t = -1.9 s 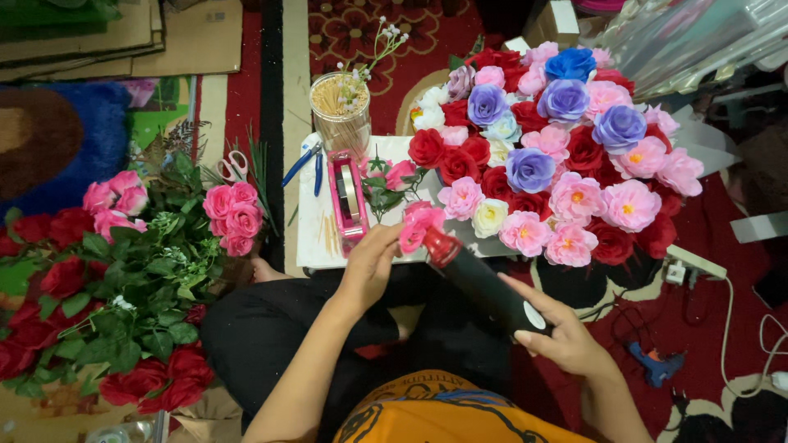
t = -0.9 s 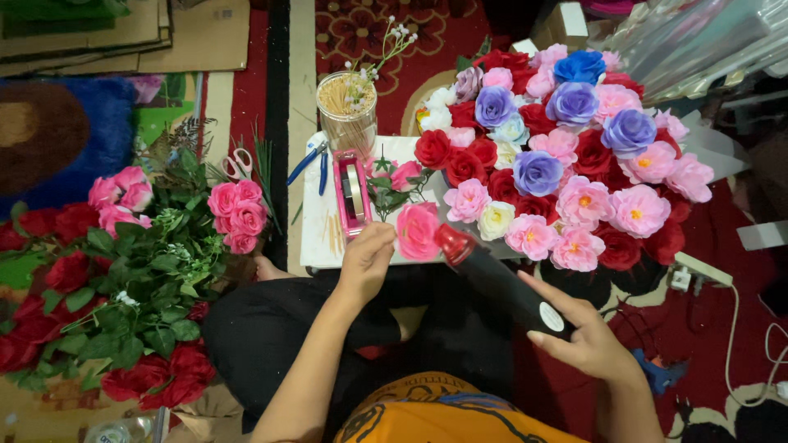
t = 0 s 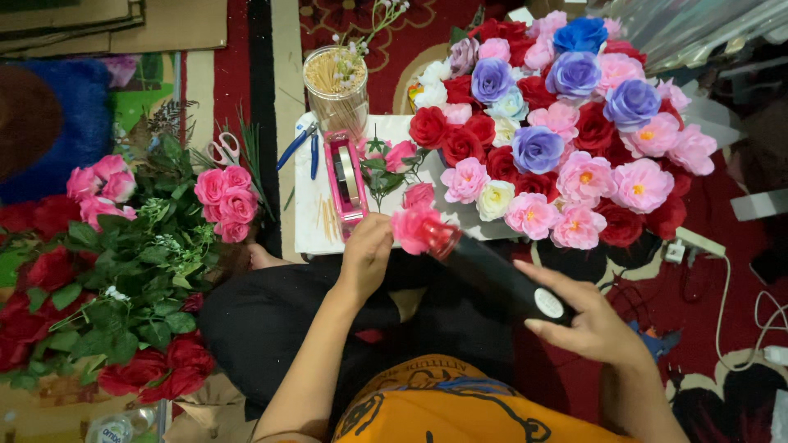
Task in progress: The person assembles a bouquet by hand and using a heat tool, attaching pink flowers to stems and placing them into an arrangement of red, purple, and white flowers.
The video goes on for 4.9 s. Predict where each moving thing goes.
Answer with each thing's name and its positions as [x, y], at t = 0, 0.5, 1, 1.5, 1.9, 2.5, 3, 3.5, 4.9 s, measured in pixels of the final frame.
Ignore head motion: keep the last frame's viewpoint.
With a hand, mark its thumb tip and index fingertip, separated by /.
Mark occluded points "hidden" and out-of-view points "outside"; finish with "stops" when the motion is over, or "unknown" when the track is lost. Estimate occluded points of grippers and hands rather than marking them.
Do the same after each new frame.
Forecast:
pink artificial rose: [412, 229] [414, 236] [406, 233] [417, 243] [414, 244] [411, 239] [420, 243] [416, 254] [422, 251]
black heat gun with red nozzle: [501, 278] [502, 261] [506, 273] [502, 285] [505, 274] [508, 277] [508, 297] [507, 280] [507, 276]
left hand: [391, 230]/[404, 231] [391, 235]/[401, 230] [390, 237]/[400, 229] [398, 240]/[410, 246] [399, 243]/[410, 255] [398, 246]/[406, 249] [402, 247]/[406, 261] [399, 254]/[400, 271] [406, 258]/[416, 253]
right hand: [529, 325]/[520, 268] [532, 307]/[523, 253] [539, 320]/[527, 266] [535, 328]/[521, 274] [541, 322]/[528, 268] [543, 323]/[528, 269] [548, 341]/[524, 286] [547, 325]/[529, 270] [543, 324]/[528, 267]

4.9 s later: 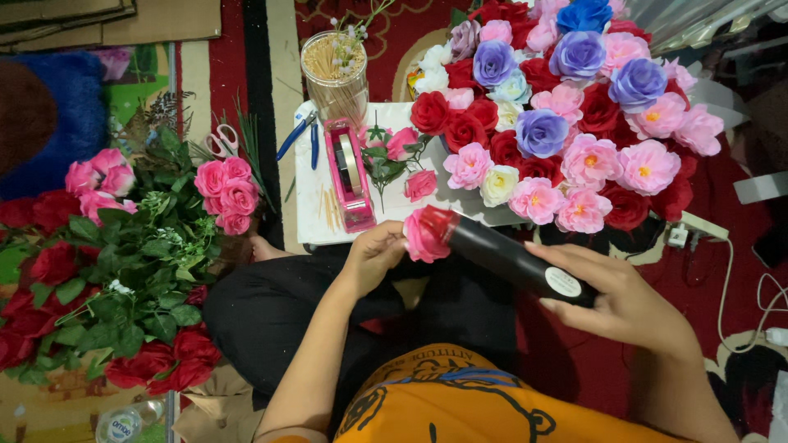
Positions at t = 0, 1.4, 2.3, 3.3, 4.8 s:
pink artificial rose: [424, 236] [417, 223] [420, 232] [427, 211] [423, 207]
black heat gun with red nozzle: [510, 258] [519, 279] [516, 246] [520, 245] [533, 257]
left hand: [408, 243]/[417, 238] [397, 225]/[406, 227] [404, 232]/[414, 237] [412, 225]/[416, 216] [401, 215]/[402, 200]
right hand: [547, 305]/[531, 249] [563, 324]/[541, 269] [551, 292]/[536, 238] [546, 291]/[542, 240] [583, 295]/[564, 249]

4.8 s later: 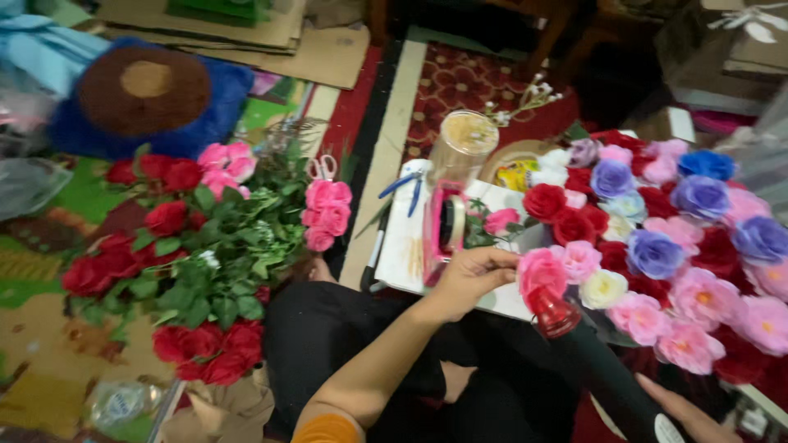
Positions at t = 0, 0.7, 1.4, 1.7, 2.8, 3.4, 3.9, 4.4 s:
pink artificial rose: [542, 274] [545, 278] [534, 294] [528, 289] [533, 296] [533, 287] [525, 277] [517, 293]
black heat gun with red nozzle: [606, 375] [613, 381] [625, 352] [629, 353] [618, 362] [623, 354] [633, 368] [612, 356]
left hand: [516, 275]/[522, 261] [516, 276]/[523, 263] [517, 281]/[515, 289] [513, 280]/[525, 286] [518, 280]/[517, 290] [512, 274]/[519, 276] [503, 270]/[513, 266] [499, 282]/[508, 281]
right hand: [661, 439]/[643, 379] outside/[646, 378] [645, 417]/[654, 355] [651, 418]/[658, 357] [637, 426]/[648, 366] [640, 419]/[653, 359] [651, 433]/[662, 372] [634, 421]/[640, 360]

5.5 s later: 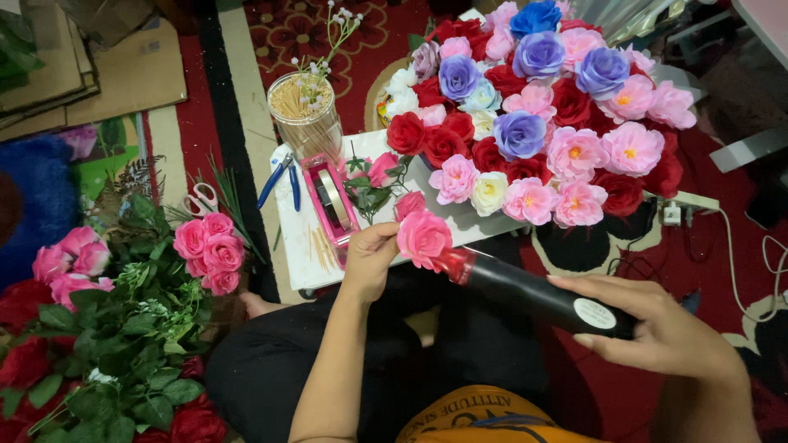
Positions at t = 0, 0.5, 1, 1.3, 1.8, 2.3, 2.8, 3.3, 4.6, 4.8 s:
pink artificial rose: [424, 237] [433, 248] [431, 243] [435, 246] [435, 247] [438, 250] [430, 239] [437, 236] [439, 247] [437, 247]
black heat gun with red nozzle: [536, 294] [546, 267] [549, 277] [539, 271] [536, 273] [534, 274] [533, 266] [524, 291] [526, 285] [543, 265]
left hand: [404, 239]/[407, 226] [409, 246]/[411, 238] [408, 242]/[413, 234] [414, 245]/[420, 239] [413, 246]/[419, 239] [417, 251]/[422, 242] [408, 239]/[414, 235] [412, 238]/[415, 229] [416, 243]/[424, 237] [414, 243]/[423, 242]
right hand: [579, 341]/[555, 279] [588, 318]/[568, 257] [592, 330]/[572, 266] [580, 321]/[562, 262] [579, 323]/[560, 265] [576, 322]/[556, 265] [572, 315]/[555, 259] [567, 341]/[542, 280] [567, 335]/[546, 273] [580, 319]/[568, 259]

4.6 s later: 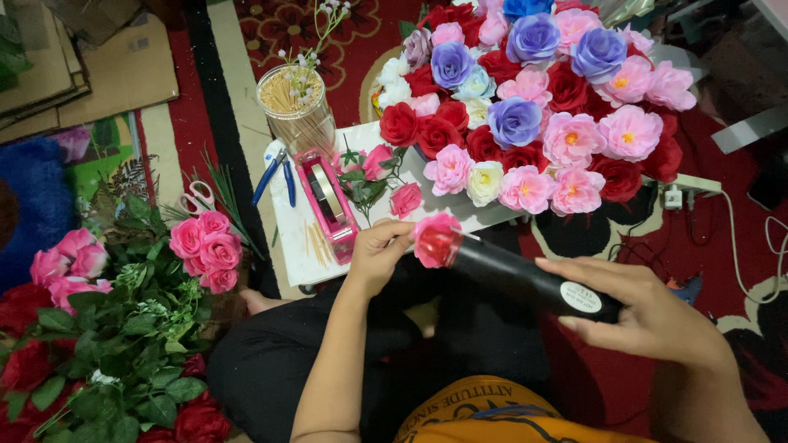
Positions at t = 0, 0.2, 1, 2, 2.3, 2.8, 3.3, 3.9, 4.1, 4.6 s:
pink artificial rose: [435, 239] [432, 240] [418, 230] [402, 205] [395, 211] [396, 217] [399, 236] [392, 235] [407, 246] [406, 245]
black heat gun with red nozzle: [522, 276] [538, 255] [542, 284] [514, 267] [527, 263] [508, 276] [502, 272] [528, 268] [506, 264] [531, 257]
left hand: [411, 236]/[419, 230] [410, 236]/[418, 234] [404, 233]/[405, 224] [395, 229]/[396, 217] [395, 229]/[378, 202] [394, 239]/[388, 221] [395, 256]/[391, 238] [391, 254]/[370, 230] [402, 256]/[401, 235] [392, 259]/[377, 237]
right hand: [564, 326]/[541, 264] [577, 309]/[564, 248] [588, 330]/[564, 270] [551, 312]/[538, 260] [566, 310]/[555, 257] [546, 319]/[532, 269] [537, 317]/[525, 265] [567, 315]/[552, 261] [544, 310]/[533, 259] [569, 307]/[561, 253]

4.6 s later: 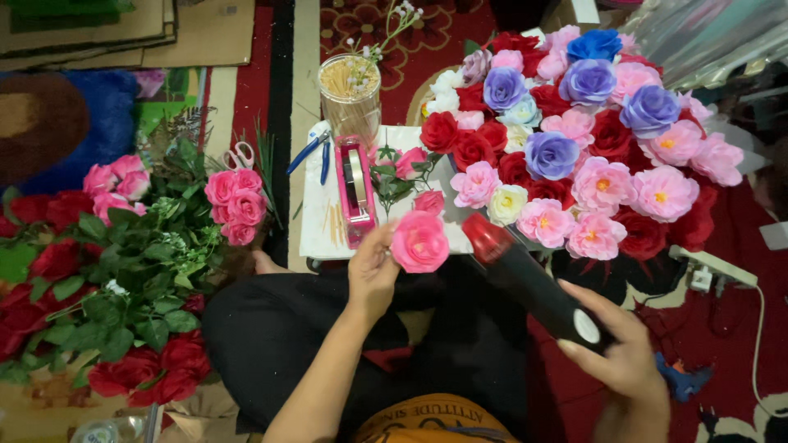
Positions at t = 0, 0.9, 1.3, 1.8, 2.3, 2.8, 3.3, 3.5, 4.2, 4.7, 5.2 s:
pink artificial rose: [420, 241] [419, 255] [425, 260] [420, 257] [423, 260] [424, 259] [415, 252] [418, 255] [418, 253] [415, 246] [418, 253]
black heat gun with red nozzle: [536, 285] [513, 307] [511, 298] [523, 292] [509, 298] [521, 284] [537, 291] [510, 295] [512, 283] [526, 308] [520, 295]
left hand: [404, 250]/[396, 226] [390, 249]/[396, 244] [404, 257]/[408, 252] [398, 252]/[407, 252] [399, 257]/[409, 255] [397, 256]/[406, 261] [394, 247]/[406, 247] [404, 251]/[413, 245] [406, 253]/[415, 251] [401, 254]/[410, 259] [402, 259]/[412, 267]
right hand: [561, 342]/[566, 289] [543, 356]/[535, 304] [536, 349]/[530, 296] [551, 344]/[549, 292] [538, 347]/[529, 295] [547, 337]/[546, 282] [566, 346]/[564, 291] [542, 343]/[534, 289] [539, 335]/[534, 279] [561, 360]/[553, 305] [554, 344]/[544, 292]

